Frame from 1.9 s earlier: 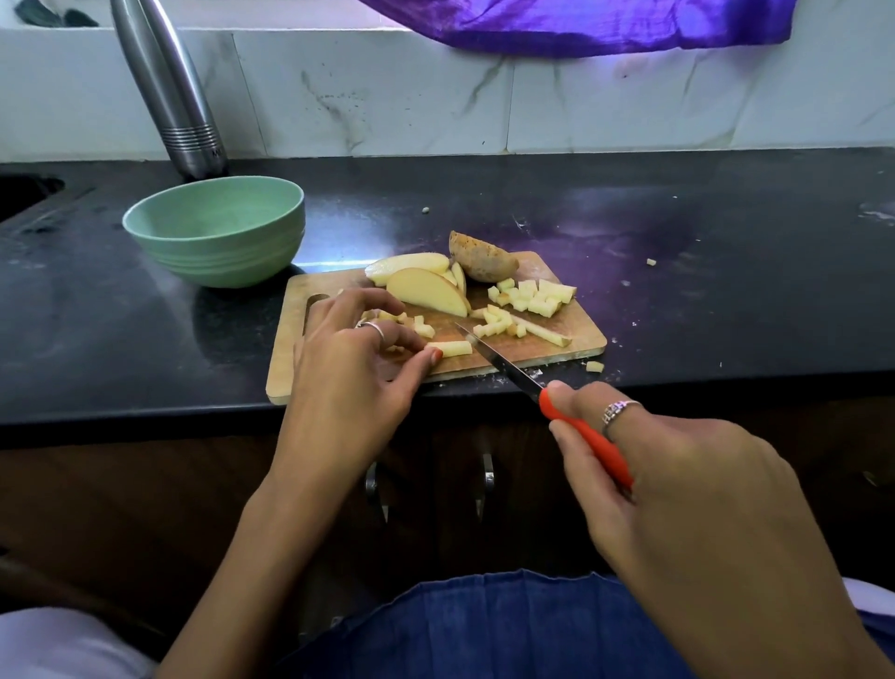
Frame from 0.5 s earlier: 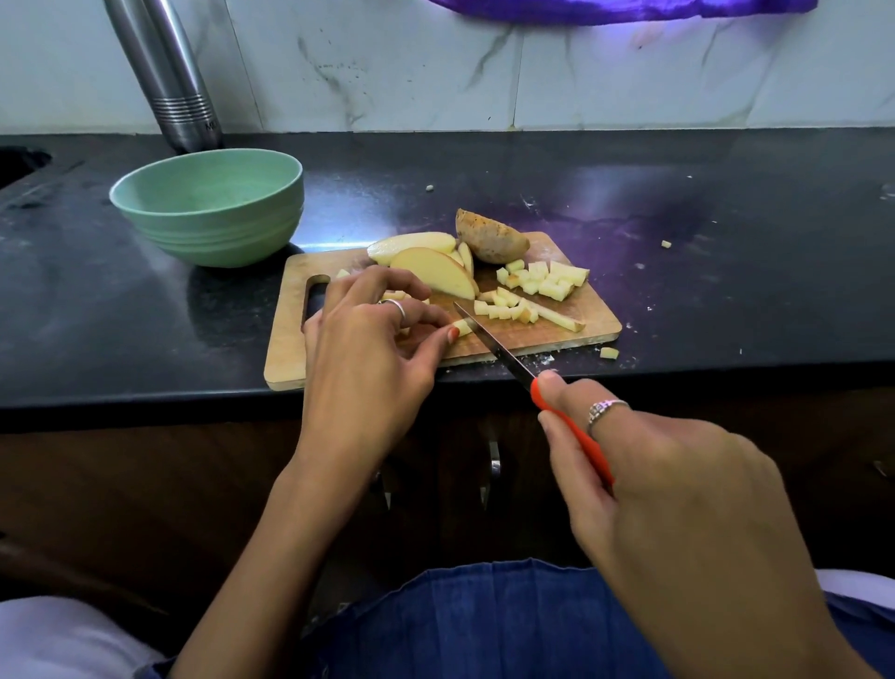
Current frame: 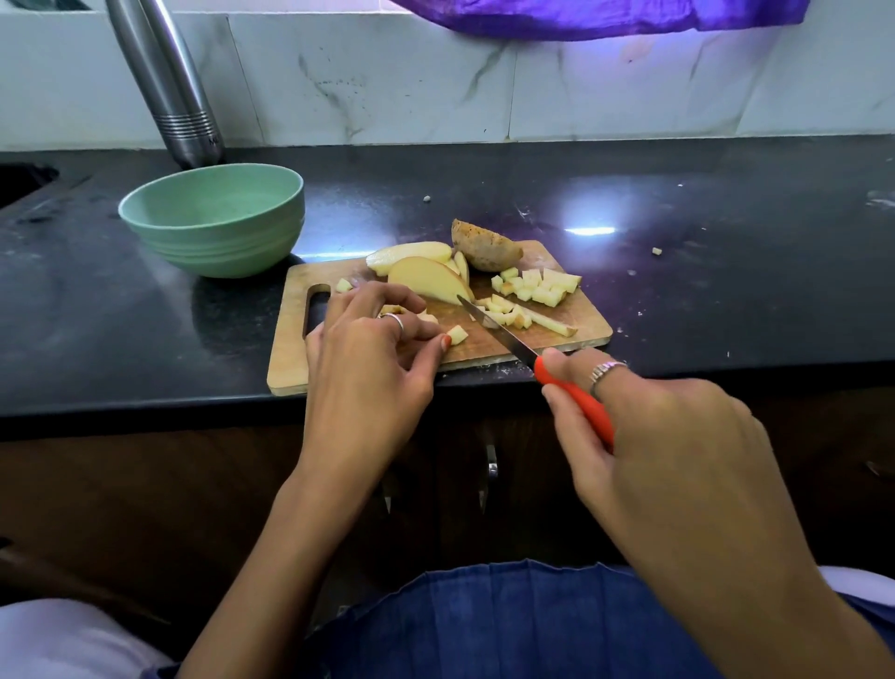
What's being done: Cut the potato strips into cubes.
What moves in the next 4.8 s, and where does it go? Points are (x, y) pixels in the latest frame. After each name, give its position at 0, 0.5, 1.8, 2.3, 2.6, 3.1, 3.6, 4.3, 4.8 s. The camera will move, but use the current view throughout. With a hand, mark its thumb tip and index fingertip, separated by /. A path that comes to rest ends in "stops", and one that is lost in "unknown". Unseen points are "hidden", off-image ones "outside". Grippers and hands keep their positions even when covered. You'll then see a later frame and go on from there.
orange-handled knife: hidden (520, 392) (635, 387) (642, 383) (618, 346) (592, 341) (607, 363) (562, 374) (561, 364)
long tapered potato strip: (545, 322) (545, 322) hidden (545, 272) (474, 191) (423, 305) (471, 328) stops
left hand: (447, 334)/(446, 321) (447, 333)/(448, 325) (578, 331)/(581, 327) (578, 262)/(594, 260) (455, 119)/(470, 90) (382, 276)/(385, 256) (444, 332)/(443, 301) (448, 337)/(448, 326) (447, 337)/(446, 325)

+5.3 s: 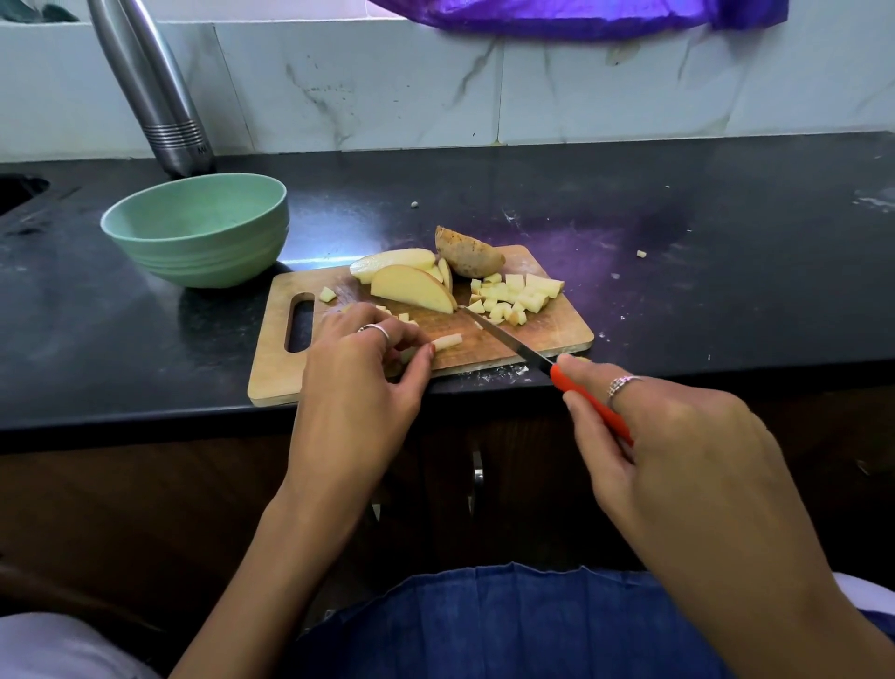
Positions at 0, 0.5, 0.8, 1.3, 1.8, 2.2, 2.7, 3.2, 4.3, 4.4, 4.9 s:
orange-handled knife: (555, 372) (523, 397) (540, 369) (514, 394) (535, 371) (505, 391) (506, 383) (529, 367) (571, 390) (589, 381) (526, 384)
long tapered potato strip: (439, 344) (435, 345) (436, 345) (434, 346) (446, 340) (445, 338) (433, 341) (444, 339) (440, 325) stops
left hand: (430, 343)/(429, 332) (430, 342)/(428, 332) (428, 345)/(426, 328) (418, 353)/(420, 341) (436, 338)/(435, 325) (435, 335)/(436, 323) (414, 343)/(415, 328) (432, 334)/(429, 325) (429, 318)/(427, 309) (422, 316)/(432, 302) (359, 261)/(371, 253)
right hand: (567, 411)/(559, 368) (530, 456)/(525, 395) (548, 412)/(546, 367) (527, 394)/(539, 364) (543, 398)/(536, 360) (507, 461)/(507, 393) (516, 455)/(512, 387) (532, 396)/(525, 358) (584, 386)/(565, 383) (605, 380)/(582, 376) (539, 393)/(518, 370)

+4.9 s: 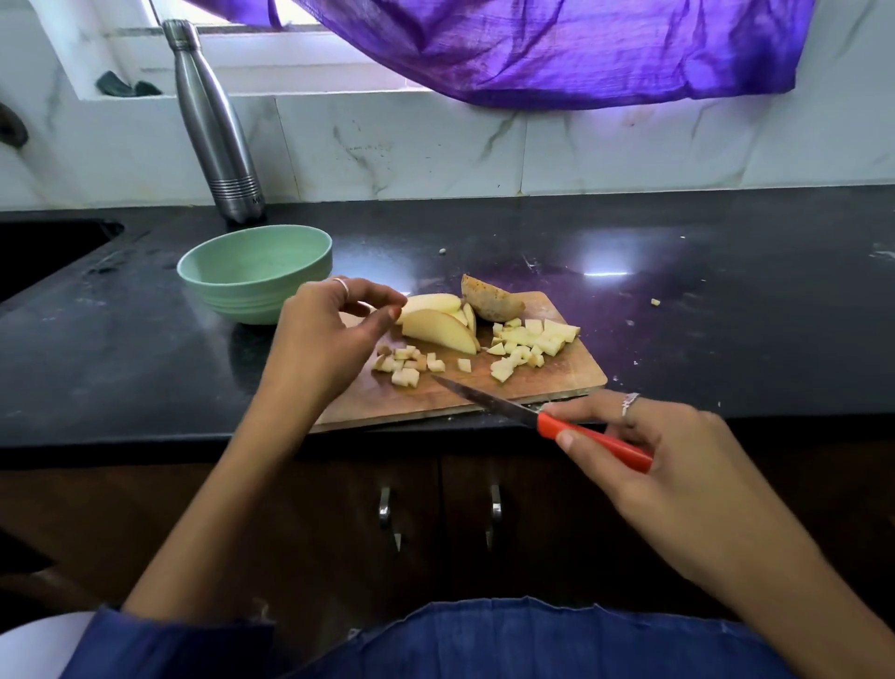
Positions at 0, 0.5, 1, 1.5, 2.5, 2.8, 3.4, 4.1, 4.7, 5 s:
orange-handled knife: (541, 423) (546, 414) (541, 415) (424, 402) (554, 390) (577, 351) (572, 359) (512, 367) (461, 405) (466, 416)
half-moon potato slice: (439, 330) (447, 330) (442, 328) (420, 282) (380, 280) (395, 314) (414, 350) (409, 374) stops
small pile of potato cubes: (407, 365) (407, 365) (407, 365) (407, 365) (407, 365) (470, 342) (462, 344) stops
left hand: (395, 307)/(406, 300) (440, 332)/(454, 315) (436, 322)/(460, 309) (420, 279)/(426, 268) (378, 267)/(381, 259) (392, 305)/(393, 297) (405, 356)/(412, 342) (380, 370)/(389, 338) (417, 389)/(400, 356) (422, 386)/(399, 355)
right hand: (553, 431)/(534, 410) (558, 432)/(540, 406) (551, 439)/(534, 418) (421, 413)/(410, 378) (580, 405)/(553, 388) (599, 359)/(583, 347) (597, 371)/(576, 353) (527, 386)/(509, 348) (466, 446)/(452, 401) (467, 448)/(455, 430)

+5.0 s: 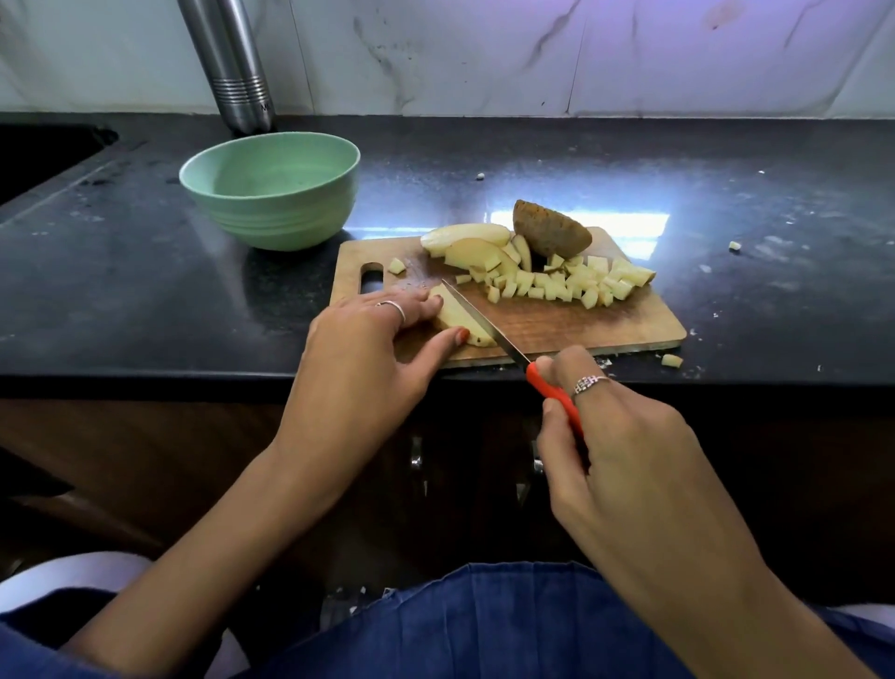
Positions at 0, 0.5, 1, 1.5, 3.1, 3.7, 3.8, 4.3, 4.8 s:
orange-handled knife: (531, 368) (522, 368) (525, 360) (496, 331) hidden (494, 352) (497, 348) (515, 372) (517, 340)
left hand: (473, 330)/(443, 292) (470, 330)/(444, 294) (465, 333)/(447, 294) (466, 326)/(448, 294) (441, 329)/(442, 314) (445, 332)/(443, 315) (444, 332)/(442, 317) (442, 326)/(441, 319) (484, 315)/(443, 320)
right hand: (532, 406)/(516, 384) (533, 435)/(520, 377) (527, 383)/(526, 391) (494, 328)/(482, 332) unknown

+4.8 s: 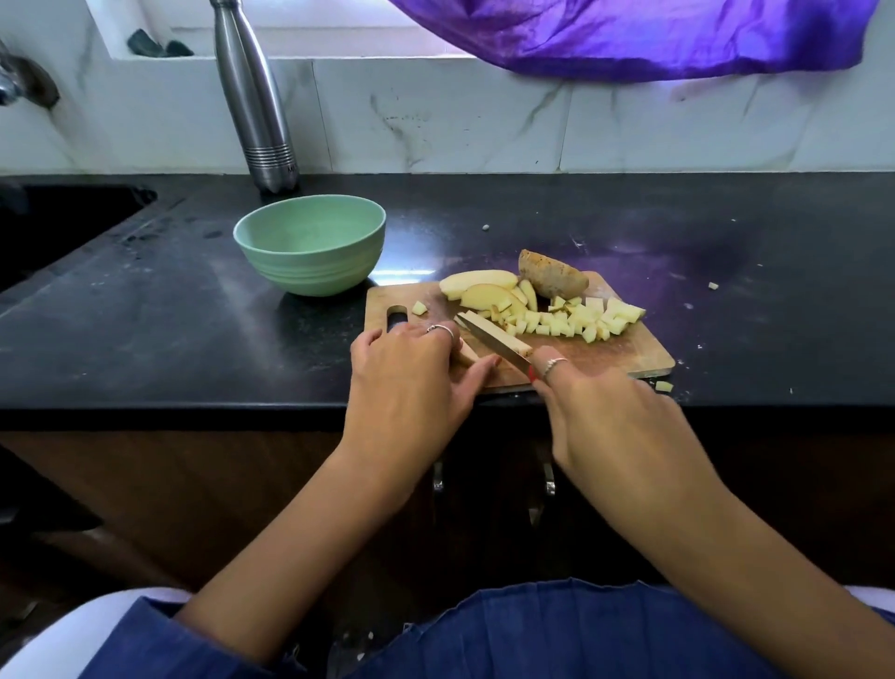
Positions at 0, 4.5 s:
left hand: (500, 350)/(464, 354) (454, 356)/(446, 349)

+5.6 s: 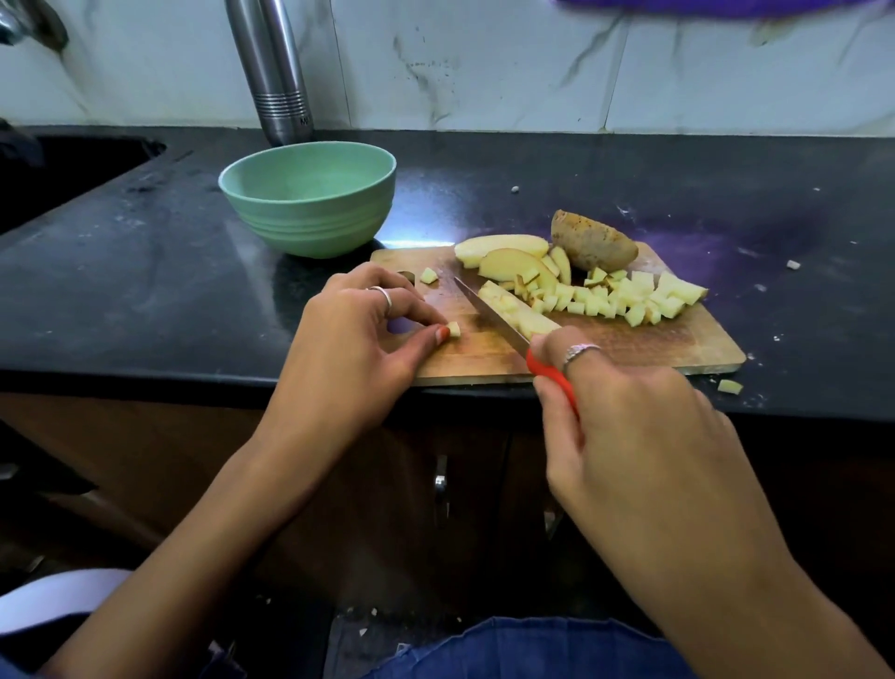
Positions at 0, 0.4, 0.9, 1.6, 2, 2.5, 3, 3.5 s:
orange-handled knife: (531, 357) hidden hidden (530, 379) (615, 412) (714, 375) (712, 376) (714, 388)
potato strip: (450, 330) (458, 326) (457, 325) (449, 322) (453, 306) hidden hidden hidden
left hand: (448, 330)/(453, 326) (444, 329)/(448, 325) (439, 333)/(445, 325) (443, 324)/(443, 322) (443, 303)/(454, 296) (557, 312)/(512, 291) (561, 327)/(525, 295) (576, 340)/(500, 281)

